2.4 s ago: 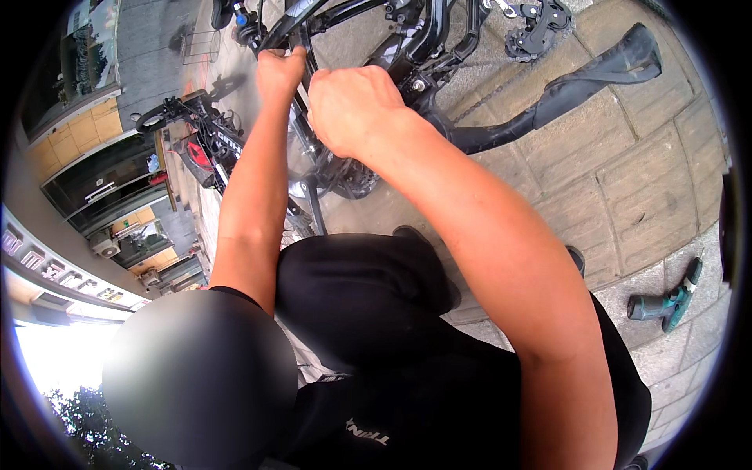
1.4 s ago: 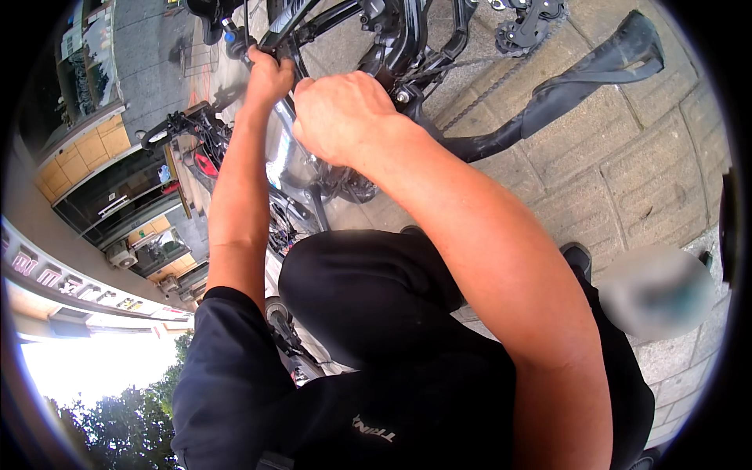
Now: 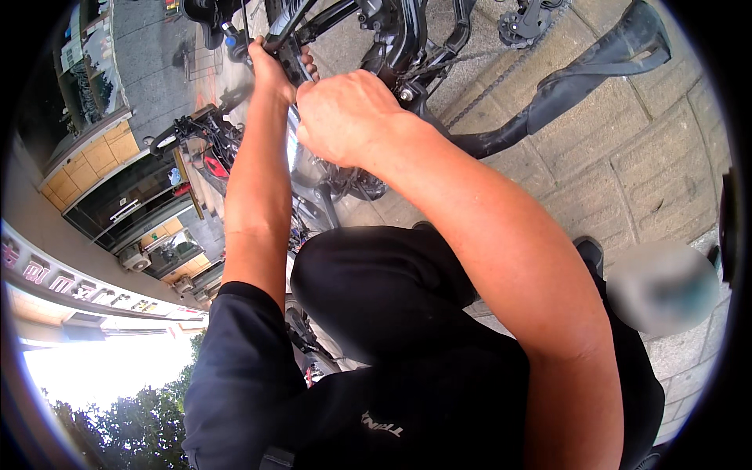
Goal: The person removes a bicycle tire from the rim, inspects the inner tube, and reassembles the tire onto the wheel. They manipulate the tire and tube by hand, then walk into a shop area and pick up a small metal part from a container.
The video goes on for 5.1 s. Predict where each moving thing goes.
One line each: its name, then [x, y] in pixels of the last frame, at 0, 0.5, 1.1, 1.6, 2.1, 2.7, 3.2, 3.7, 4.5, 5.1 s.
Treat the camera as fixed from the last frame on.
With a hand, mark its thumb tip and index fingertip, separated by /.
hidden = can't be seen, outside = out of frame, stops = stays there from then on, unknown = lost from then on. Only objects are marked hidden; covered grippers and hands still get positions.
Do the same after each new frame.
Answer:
left hand: [263, 38]/[303, 45] [264, 40]/[299, 44] [263, 54]/[299, 50] [290, 54]/[307, 51] [303, 58]/[308, 61] [305, 55]/[312, 57] [307, 54]/[315, 55] [293, 54]/[307, 55] [252, 45]/[299, 47] [299, 59]/[299, 52]

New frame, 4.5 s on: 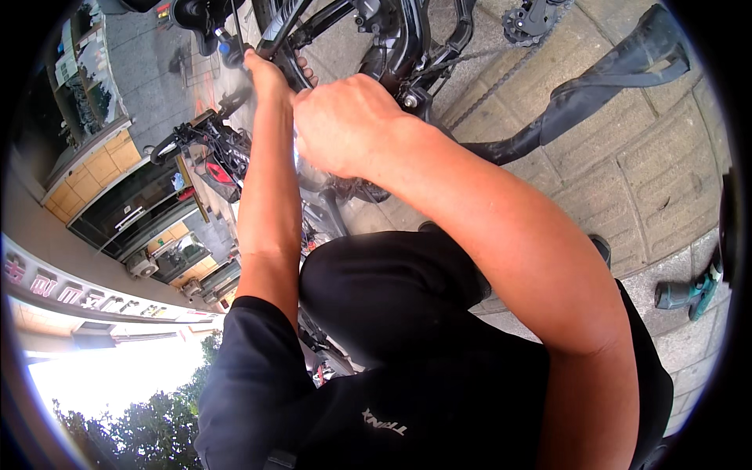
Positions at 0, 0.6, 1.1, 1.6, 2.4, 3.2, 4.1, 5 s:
left hand: [247, 49]/[295, 49] [296, 61]/[296, 55] [299, 62]/[306, 62] [311, 45]/[310, 54] [311, 42]/[311, 55] [306, 49]/[303, 59] [307, 49]/[304, 60] [308, 45]/[309, 61]

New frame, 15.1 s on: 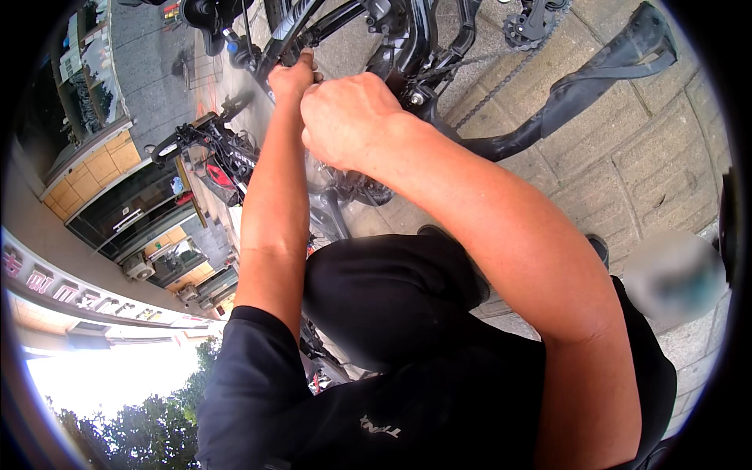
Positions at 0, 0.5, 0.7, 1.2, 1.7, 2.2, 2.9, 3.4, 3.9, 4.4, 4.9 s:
left hand: [312, 51]/[311, 65] [316, 51]/[314, 64] [314, 50]/[308, 63] [317, 41]/[320, 57] [316, 42]/[323, 51] [318, 50]/[323, 52] [325, 63]/[316, 60] [329, 55]/[326, 56] [335, 63]/[327, 62] [329, 55]/[326, 55] [336, 65]/[327, 63]
right hand: [324, 125]/[335, 118] [326, 126]/[334, 117] [324, 109]/[331, 104] [331, 66]/[335, 59] [313, 42]/[327, 44] [300, 29]/[305, 28] [296, 47]/[303, 41] [296, 31]/[303, 29] stops

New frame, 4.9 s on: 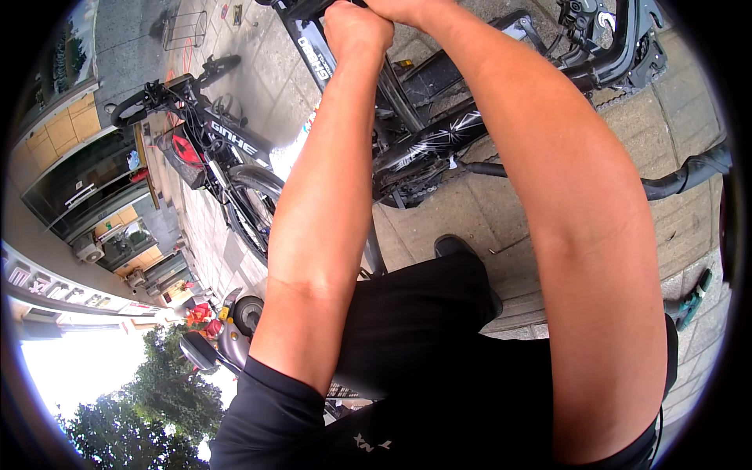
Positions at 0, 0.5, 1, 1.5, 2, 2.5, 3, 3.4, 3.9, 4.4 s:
left hand: [385, 30]/[374, 25] [384, 16]/[376, 16] [386, 27]/[374, 22] [388, 23]/[379, 21] [368, 30]/[357, 25] [384, 12]/[380, 16] [389, 29]/[379, 26] [386, 25]/[374, 21] [382, 18]/[367, 13] [386, 21]/[378, 15]

